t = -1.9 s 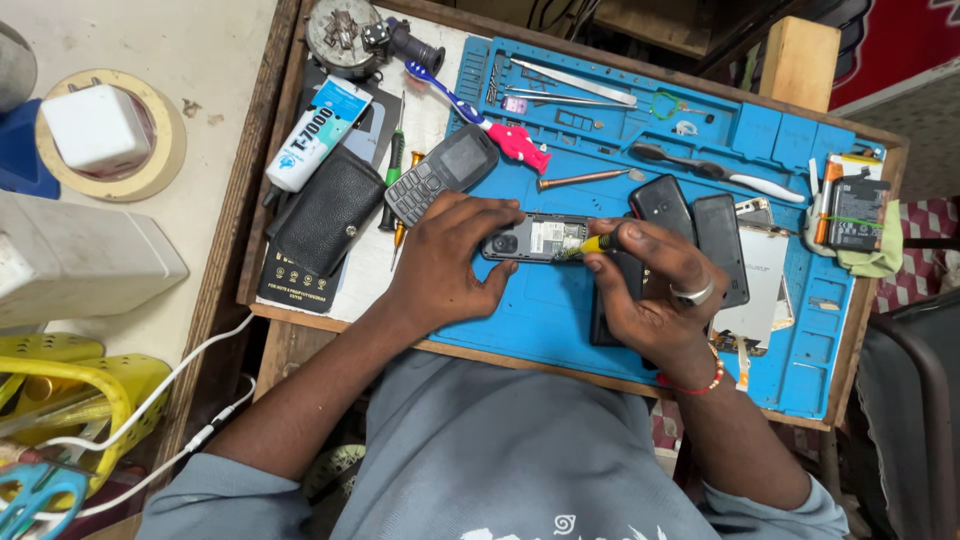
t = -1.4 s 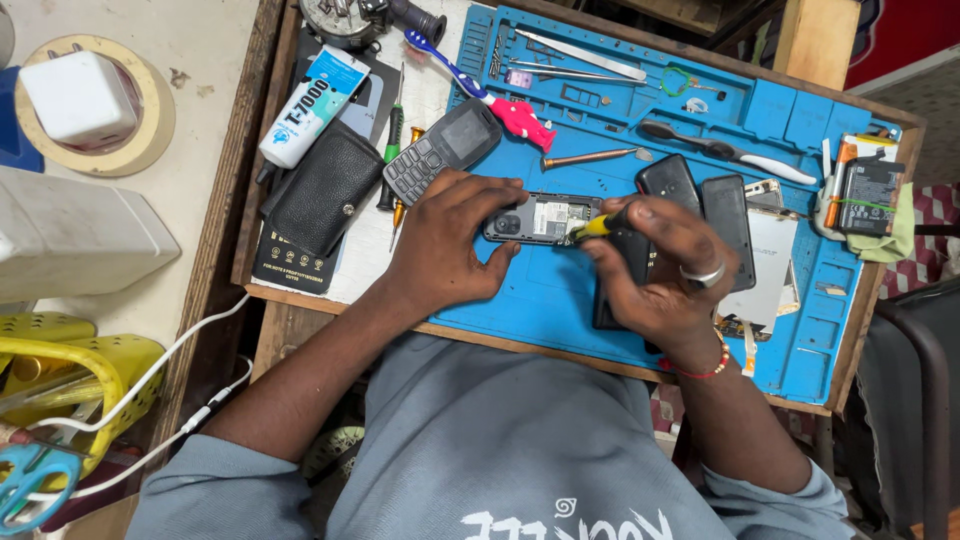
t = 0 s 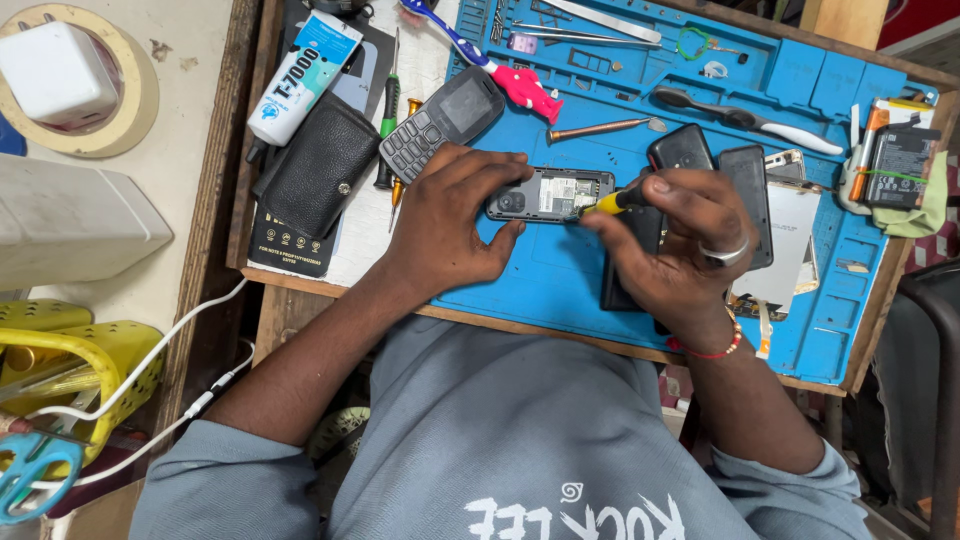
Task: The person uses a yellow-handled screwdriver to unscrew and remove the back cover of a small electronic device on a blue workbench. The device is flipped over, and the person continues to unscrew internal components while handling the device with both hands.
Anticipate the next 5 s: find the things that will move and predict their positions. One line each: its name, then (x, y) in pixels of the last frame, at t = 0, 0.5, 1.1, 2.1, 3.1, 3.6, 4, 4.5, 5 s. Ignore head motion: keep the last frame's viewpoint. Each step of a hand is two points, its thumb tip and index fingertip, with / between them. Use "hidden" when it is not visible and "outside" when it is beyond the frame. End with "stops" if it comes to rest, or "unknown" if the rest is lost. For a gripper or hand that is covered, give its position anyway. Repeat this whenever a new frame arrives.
yellow and black screwdriver: (615, 201) (616, 196) (644, 186) (784, 156) (753, 148) (670, 170) (667, 176) (653, 187) (656, 185)
left hand: (516, 226)/(523, 178) (517, 226)/(525, 178) (523, 225)/(533, 177) (568, 220)/(561, 204) (578, 250)/(591, 177) (552, 238)/(571, 175) stops
right hand: (590, 223)/(657, 184) (602, 214)/(648, 178) (639, 201)/(708, 163) (779, 175)/(902, 129) (748, 168)/(848, 123) (660, 185)/(735, 138) (660, 187)/(732, 140) (640, 204)/(704, 167) (652, 186)/(718, 157)

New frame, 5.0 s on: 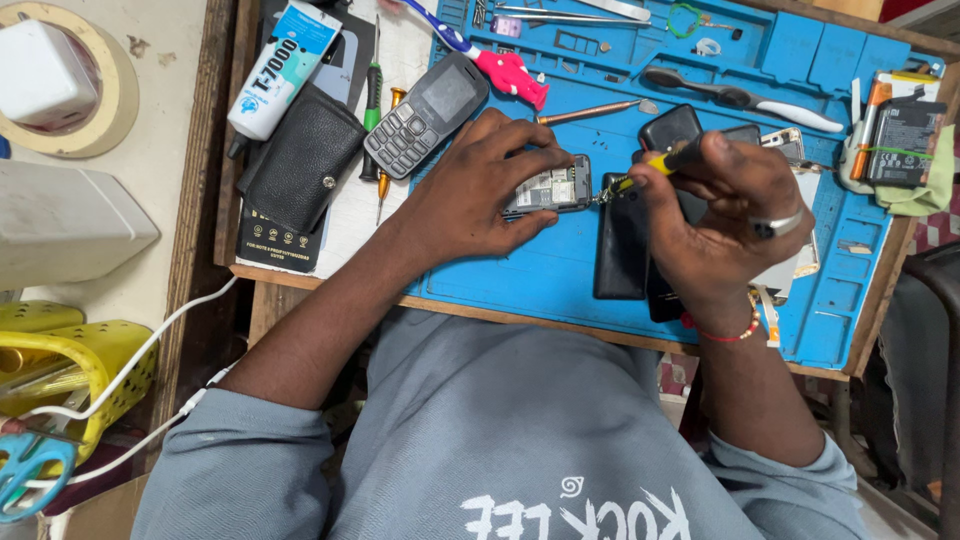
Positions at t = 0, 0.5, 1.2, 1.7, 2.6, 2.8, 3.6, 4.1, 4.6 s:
yellow and black screwdriver: (650, 170) (651, 172) (643, 179) stops
right hand: (646, 170)/(712, 138) (656, 177)/(785, 161) (640, 185)/(696, 160) (633, 191)/(691, 156) (632, 204)/(685, 162) (627, 198)/(695, 153) (629, 195)/(699, 149) (638, 189)/(695, 142) (638, 197)/(688, 151)

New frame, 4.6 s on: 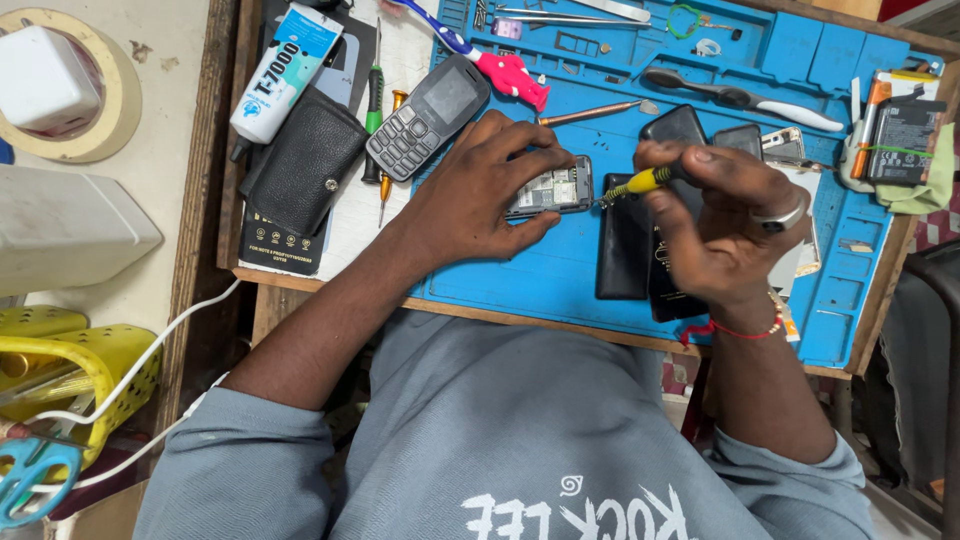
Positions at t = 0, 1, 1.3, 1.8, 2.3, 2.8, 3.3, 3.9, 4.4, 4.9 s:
yellow and black screwdriver: (643, 181) (641, 178) (639, 176) (637, 181) (630, 185) (634, 180) (666, 172) (703, 153) (771, 137) (779, 137)
left hand: (552, 225)/(568, 161) (552, 225)/(568, 161) (552, 225)/(571, 161) (553, 225)/(569, 161) (552, 225)/(569, 161) (551, 223)/(569, 161) (552, 222)/(567, 162) (584, 260)/(573, 205) (580, 202)/(576, 175) (582, 145)/(577, 145)
right hand: (639, 197)/(689, 151) (624, 189)/(692, 148) (617, 213)/(683, 153) (612, 206)/(688, 157) (602, 210)/(673, 162) (614, 196)/(678, 150) (655, 183)/(733, 136) (701, 159)/(796, 107) (782, 147)/(899, 95) (790, 152)/(899, 105)

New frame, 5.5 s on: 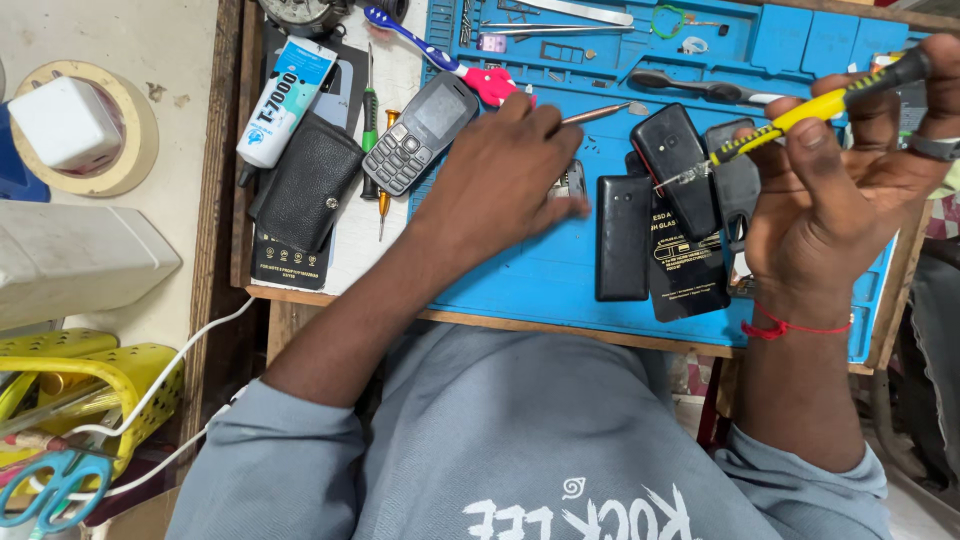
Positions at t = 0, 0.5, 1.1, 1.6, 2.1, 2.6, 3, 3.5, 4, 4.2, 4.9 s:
yellow and black screwdriver: (787, 123) (668, 164) (634, 178) (623, 194) (607, 196) (623, 195) (611, 201) (617, 202) (618, 200) (621, 196) (612, 205)
small grey phone with open back: (540, 192) (520, 237) (517, 238) (519, 238) (521, 222) stops
left hand: (577, 212)/(562, 150) (530, 280)/(564, 220) (530, 280)/(562, 220) (521, 271)/(563, 226) (518, 258)/(566, 206) (529, 271)/(558, 200) stops
right hand: (796, 137)/(912, 81) (676, 177)/(748, 116) (634, 191)/(689, 136) (622, 214)/(667, 167) (592, 222)/(642, 171) (622, 203)/(680, 174) (615, 216)/(649, 179) (621, 214)/(656, 178) (621, 220)/(657, 184) (605, 209)/(670, 167) (609, 244)/(650, 195)

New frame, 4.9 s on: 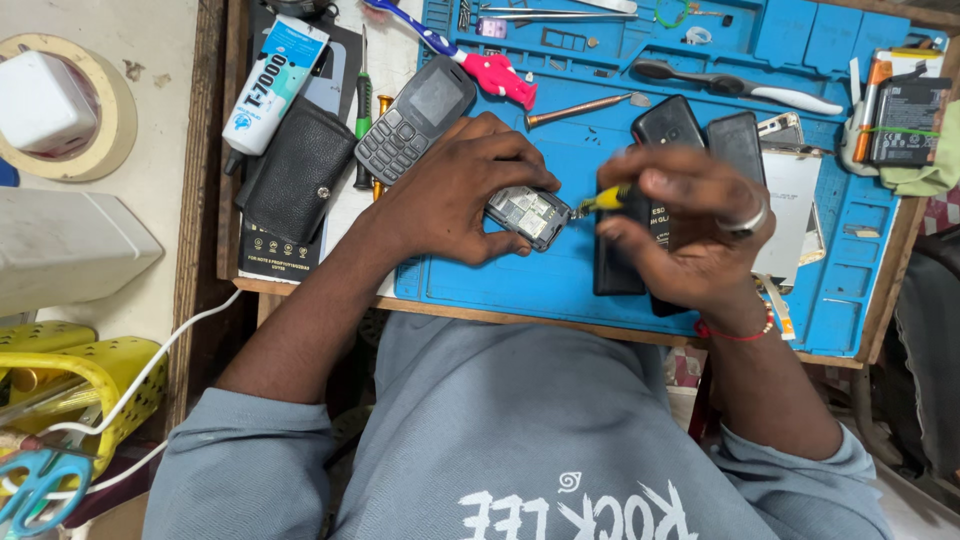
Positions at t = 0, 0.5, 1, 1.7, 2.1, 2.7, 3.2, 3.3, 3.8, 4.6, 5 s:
right hand: (607, 238)/(651, 188) (612, 225)/(673, 174) (598, 226)/(660, 164) (596, 202)/(657, 158) (598, 202)/(661, 156) (608, 214)/(645, 178) (621, 216)/(659, 180) (605, 224)/(668, 177) (604, 206)/(659, 157) stops

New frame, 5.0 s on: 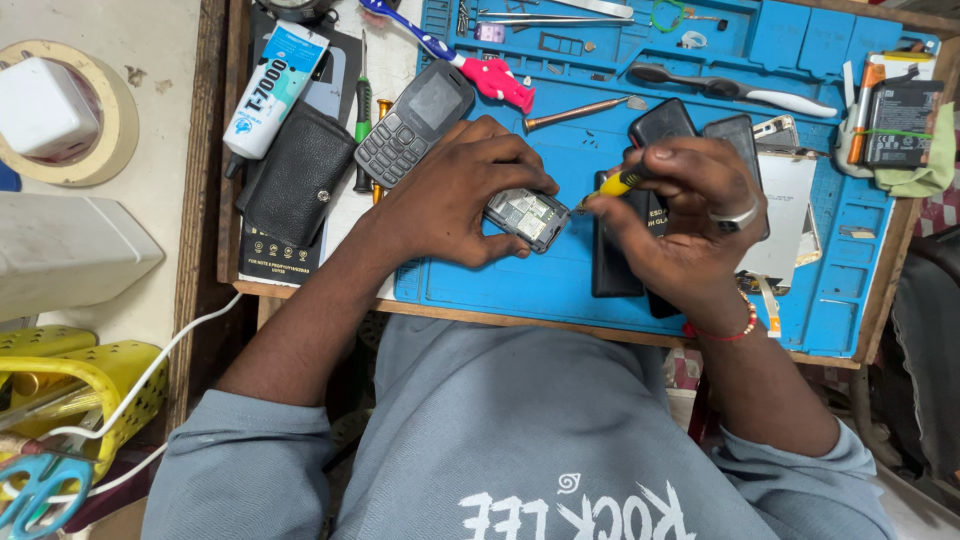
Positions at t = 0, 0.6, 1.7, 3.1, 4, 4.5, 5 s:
yellow and black screwdriver: (615, 185) (628, 176) (628, 176) (606, 197) (616, 183) (683, 155) (694, 152)
small grey phone with open back: (514, 210) (514, 209) (515, 209) (514, 209) (514, 209) (514, 209) (496, 192)
left hand: (521, 265)/(549, 195) (526, 265)/(549, 196) (525, 266)/(548, 195) (522, 262)/(549, 196) (523, 264)/(547, 196) (551, 277)/(564, 193) (568, 231)/(565, 225)
right hand: (600, 207)/(655, 158) (622, 192)/(674, 140) (623, 190)/(675, 140) (609, 211)/(642, 181) (608, 203)/(654, 153) (680, 157)/(777, 110) (689, 153)/(788, 101)

